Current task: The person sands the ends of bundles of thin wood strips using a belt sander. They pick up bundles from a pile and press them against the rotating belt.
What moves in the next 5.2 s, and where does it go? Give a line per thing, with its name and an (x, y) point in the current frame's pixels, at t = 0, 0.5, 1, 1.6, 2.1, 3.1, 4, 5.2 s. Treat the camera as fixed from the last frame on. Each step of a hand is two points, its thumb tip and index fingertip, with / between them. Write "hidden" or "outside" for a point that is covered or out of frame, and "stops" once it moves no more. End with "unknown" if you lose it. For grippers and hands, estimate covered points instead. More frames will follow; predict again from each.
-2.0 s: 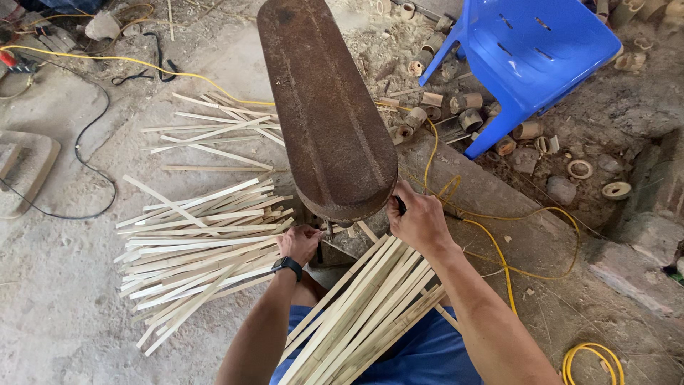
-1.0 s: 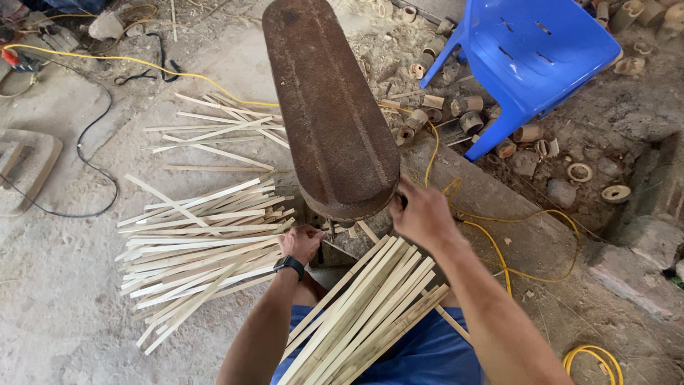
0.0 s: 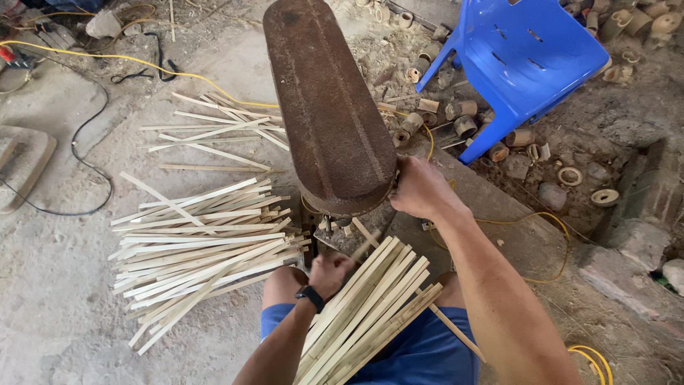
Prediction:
drill press feed handle: (399, 173) (398, 176) (398, 180) (399, 194) (397, 200) (397, 203) (397, 208) (399, 177)
thin wood strip: (328, 282) (274, 256) (274, 254) (272, 254) (274, 252) (272, 253) (274, 253) hidden
left hand: (351, 262)/(352, 262) (309, 244)/(305, 240) (311, 239)/(309, 235) (312, 238)/(312, 235) (317, 236)/(313, 234) (318, 236)/(314, 235) (318, 236)/(315, 235) (316, 274)/(319, 271)
right hand: (395, 193)/(386, 174) (394, 192)/(385, 167) (392, 194)/(384, 171) (391, 205)/(387, 171) (391, 201)/(387, 174) (391, 203)/(387, 187) (387, 202)/(391, 198) (386, 189)/(388, 180)

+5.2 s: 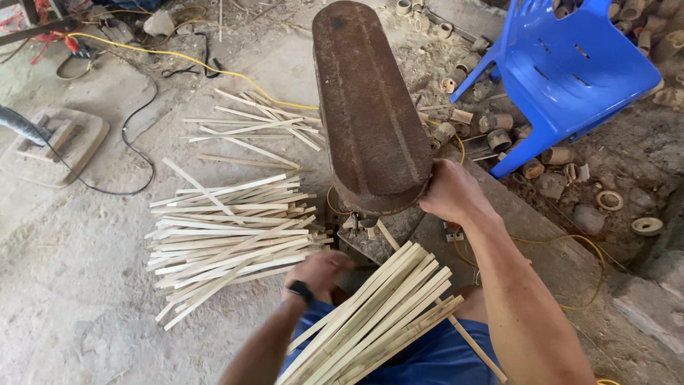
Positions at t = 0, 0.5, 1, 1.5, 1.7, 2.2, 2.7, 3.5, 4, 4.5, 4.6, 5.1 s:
drill press feed handle: (432, 180) (422, 181) (422, 183) (427, 176) (429, 178) (428, 197) (427, 199) (425, 204) (425, 207) (425, 174) stops
thin wood strip: hidden (302, 291) (293, 253) (295, 246) (296, 246) (297, 245) (296, 245) (295, 245) (295, 244) (296, 245) (295, 246) hidden
left hand: (338, 272)/(341, 270) (340, 255)/(347, 247) (331, 239)/(332, 235) (336, 234)/(337, 231) (337, 234)/(339, 230) (338, 235)/(340, 230) (339, 234)/(339, 230) (338, 233)/(338, 230) (338, 233)/(339, 230) (336, 235)/(338, 231) (334, 235)/(336, 232) (370, 270)/(376, 268)
right hand: (418, 191)/(421, 183) (422, 197)/(413, 165) (422, 200)/(408, 162) (428, 196)/(416, 168) (429, 195)/(417, 168) (419, 203)/(415, 170) (420, 201)/(418, 187) (416, 200)/(418, 194) (415, 199)/(417, 195) (426, 197)/(418, 170) stops

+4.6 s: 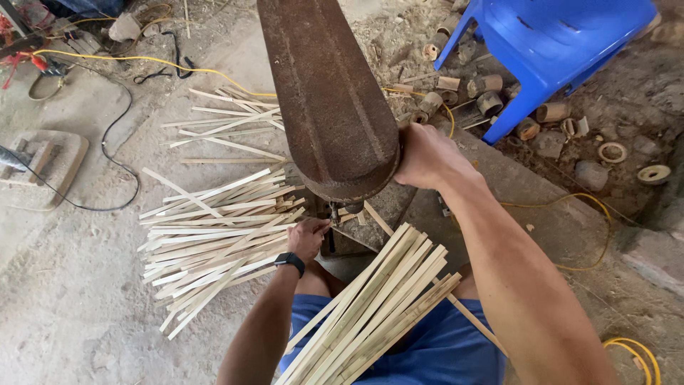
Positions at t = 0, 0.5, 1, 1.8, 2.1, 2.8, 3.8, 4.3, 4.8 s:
drill press feed handle: (403, 145) (401, 150) (401, 156) (401, 158) (400, 158) (401, 161) (406, 173) (405, 177) (405, 180)
thin wood strip: hidden hidden (344, 273) (286, 244) stops
left hand: (325, 228)/(327, 224) (365, 258)/(371, 256) (371, 250)/(368, 245) (321, 231)/(318, 228) (321, 227)/(318, 225) (319, 223)/(318, 221) (321, 226)/(319, 224) (328, 222)/(325, 221) (328, 221)/(325, 221)
right hand: (394, 165)/(395, 154) (392, 167)/(389, 151) (409, 177)/(394, 146) (397, 174)/(386, 149) (400, 176)/(386, 147) (406, 180)/(387, 142) (399, 191)/(388, 147) (400, 185)/(389, 156) (396, 184)/(391, 166)

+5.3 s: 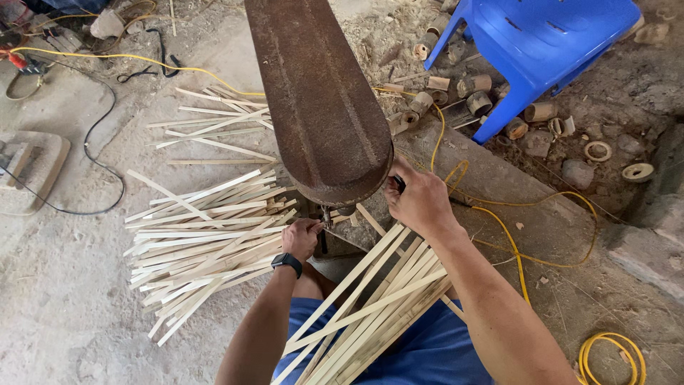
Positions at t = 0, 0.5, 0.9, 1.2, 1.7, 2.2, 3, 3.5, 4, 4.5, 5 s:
drill press feed handle: (399, 184) (399, 186) (399, 189) (398, 194) (396, 158) (398, 151) (397, 160) (395, 158) (396, 163) (398, 183) (399, 185)
thin wood strip: (280, 243) (280, 243) (280, 243) (279, 244) (281, 245) (241, 243) hidden hidden hidden hidden hidden
thin wood strip: hidden hidden hidden hidden hidden hidden (293, 282) (278, 250) stops
left hand: (322, 224)/(318, 224) (322, 223)/(318, 224) (322, 223)/(319, 223) (322, 224)/(318, 224) (324, 224)/(319, 224) (287, 231)/(279, 217) (337, 247)/(339, 245) (313, 232)/(312, 227) stops
right hand: (392, 186)/(387, 173) (390, 184)/(390, 177) (389, 183)/(390, 181) (391, 187)/(391, 185) (394, 179)/(387, 159) (386, 169)/(385, 155) (397, 178)/(380, 148) (397, 180)/(380, 145) (392, 181)/(384, 152) (391, 185)/(384, 165) (393, 184)/(383, 164)

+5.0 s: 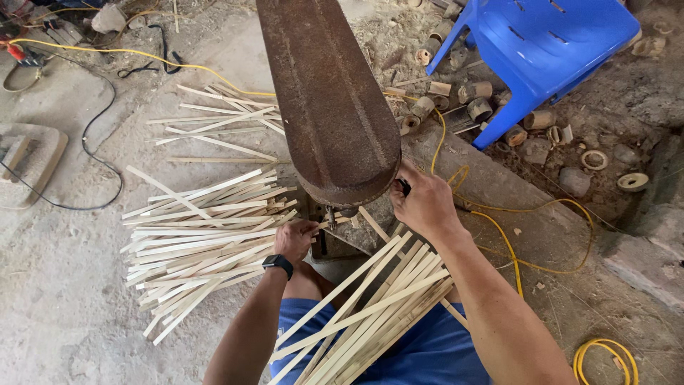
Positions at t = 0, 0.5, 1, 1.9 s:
drill press feed handle: (404, 187) (403, 189) (404, 191) (407, 154)
right hand: (398, 187)/(389, 166) (397, 190)/(387, 170) (396, 188)/(390, 174) (403, 175)/(404, 166)

